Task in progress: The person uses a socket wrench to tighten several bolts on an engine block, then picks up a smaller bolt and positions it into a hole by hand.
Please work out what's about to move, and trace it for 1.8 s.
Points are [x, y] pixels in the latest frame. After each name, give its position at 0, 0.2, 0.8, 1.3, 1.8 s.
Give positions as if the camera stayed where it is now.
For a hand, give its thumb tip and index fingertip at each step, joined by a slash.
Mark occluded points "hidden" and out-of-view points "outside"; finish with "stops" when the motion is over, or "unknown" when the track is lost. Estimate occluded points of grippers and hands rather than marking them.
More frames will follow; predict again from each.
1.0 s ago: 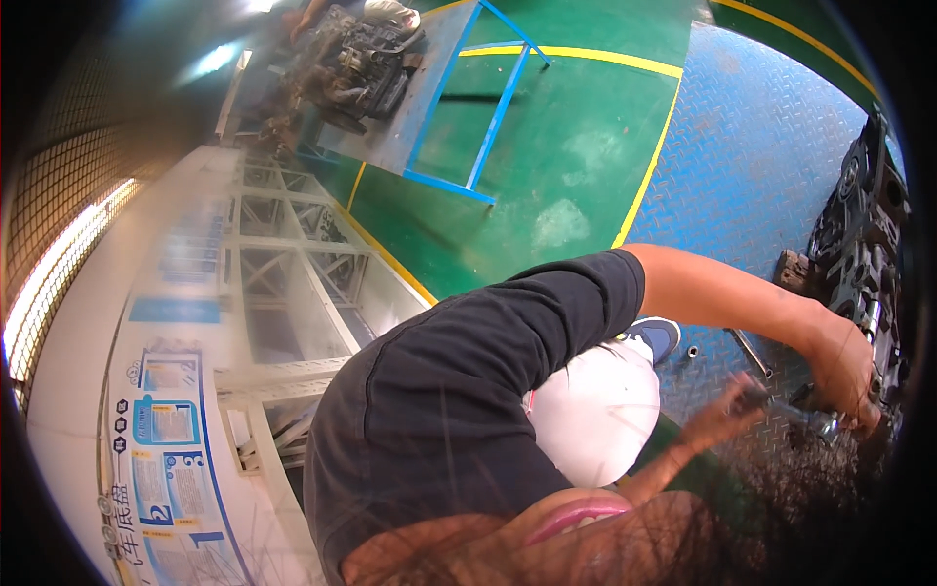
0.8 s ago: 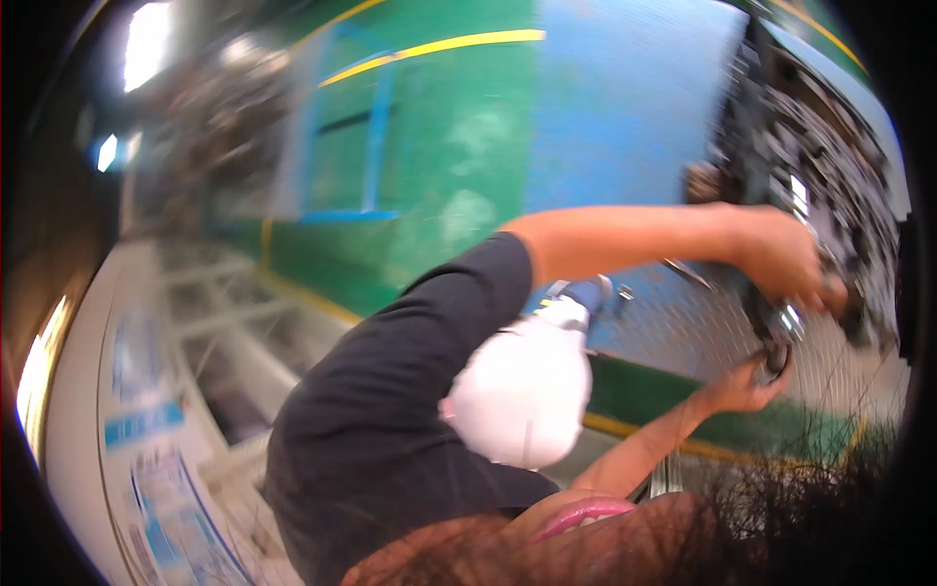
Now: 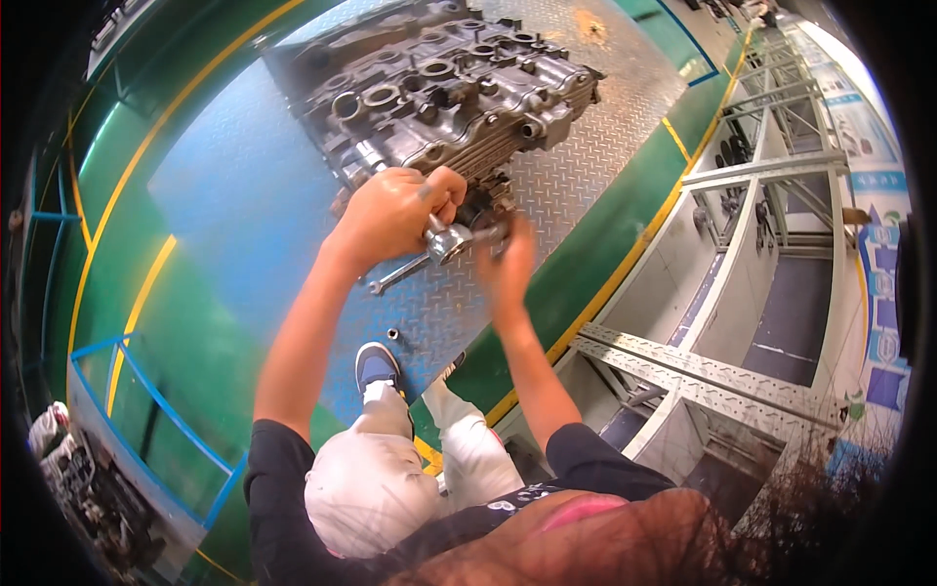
right hand: [473, 245]/[490, 222] [413, 307]/[422, 282] [425, 297]/[435, 278] [403, 310]/[409, 297] [438, 283]/[449, 272]

